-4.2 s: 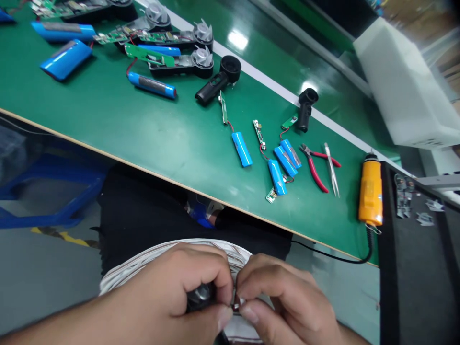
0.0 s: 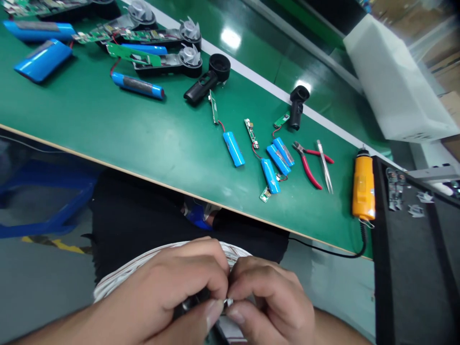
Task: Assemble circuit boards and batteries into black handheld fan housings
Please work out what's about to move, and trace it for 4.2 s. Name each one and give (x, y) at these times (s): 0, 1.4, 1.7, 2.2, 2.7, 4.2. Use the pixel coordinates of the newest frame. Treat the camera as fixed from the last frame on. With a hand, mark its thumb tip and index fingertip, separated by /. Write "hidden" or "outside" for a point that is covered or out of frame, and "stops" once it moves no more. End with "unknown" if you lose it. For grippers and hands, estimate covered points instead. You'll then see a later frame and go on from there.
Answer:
black handheld fan housing: (201, 311) (187, 309) (186, 307) (192, 301) (199, 296) (219, 234)
metal tweezers: (325, 167) (325, 167) (325, 167) (325, 167) (325, 167) (319, 148)
left hand: (223, 300)/(212, 330) (221, 324)/(208, 337) (218, 319)/(207, 334) (222, 317)/(210, 333) (235, 312)/(223, 317) (201, 203)/(195, 223)
right hand: (233, 320)/(223, 309) outside/(210, 337) (223, 319)/(218, 332) (232, 329)/(218, 328) (232, 331)/(217, 327) (305, 171)/(300, 171)

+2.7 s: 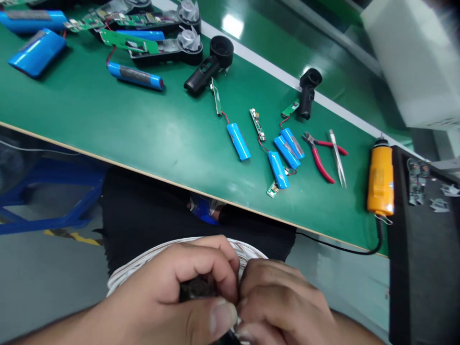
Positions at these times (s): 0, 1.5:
black handheld fan housing: (205, 297) (224, 233)
metal tweezers: (337, 158) (342, 133)
left hand: (243, 316)/(230, 318) (204, 200)/(199, 220)
right hand: (240, 335)/(224, 330) (315, 164)/(309, 163)

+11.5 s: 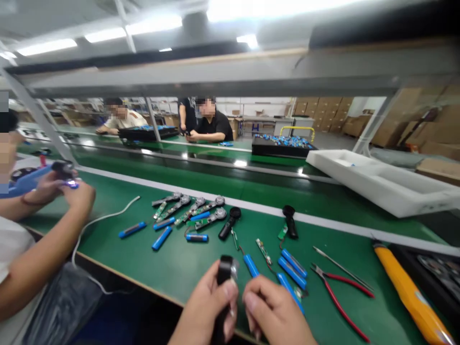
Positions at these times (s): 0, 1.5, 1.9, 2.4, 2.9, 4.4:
black handheld fan housing: (226, 287) (214, 276) (214, 272) (221, 273) (232, 268) (228, 258)
green circuit board wired to blue battery: (264, 252) (264, 252) (258, 249) (262, 258) (260, 261) (254, 264)
blue battery with green circuit board: (251, 266) (247, 274) stops
left hand: (234, 283)/(236, 281) (228, 267)/(222, 257) (231, 273)/(222, 258) (236, 264)/(228, 251) (251, 265)/(236, 252) (246, 264)/(239, 248)
right hand: (240, 296)/(245, 318) (243, 259)/(232, 233) (266, 253)/(262, 255) (249, 270)/(252, 272) (251, 273)/(256, 274) (251, 268)/(255, 278)

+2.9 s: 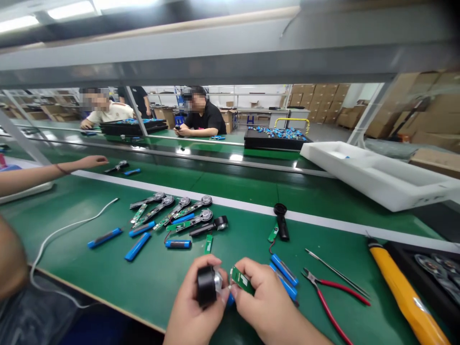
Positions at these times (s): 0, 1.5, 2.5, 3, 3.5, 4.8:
black handheld fan housing: (208, 289) (201, 281) (202, 296) (209, 294) (207, 282) (219, 257)
green circuit board wired to blue battery: (241, 280) (231, 290) (233, 318) (234, 315) (228, 307) (243, 268)
left hand: (230, 285)/(215, 267) (223, 288)/(216, 265) (223, 321)/(217, 277) (231, 334)/(225, 284) (228, 318)/(218, 279) (239, 268)/(232, 252)
right hand: (231, 293)/(238, 292) (228, 293)/(236, 301) (234, 322)/(237, 328) (232, 321)/(237, 326) (230, 303)/(233, 308) (244, 271)/(248, 283)

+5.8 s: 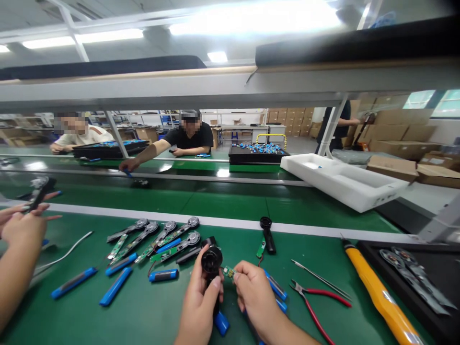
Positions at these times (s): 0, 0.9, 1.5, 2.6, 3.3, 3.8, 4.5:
black handheld fan housing: (212, 273) (213, 272) (209, 269) (211, 270) (213, 267) (214, 265) (224, 272)
left hand: (220, 270)/(206, 248) (221, 272)/(202, 251) (217, 273)/(211, 268) (220, 277)/(213, 265) unknown
right hand: (229, 273)/(235, 285) (232, 277)/(234, 287) (231, 281)/(232, 291) (230, 278)/(233, 291) (226, 286)/(230, 286) (230, 281)/(230, 290) (241, 277)/(232, 268)

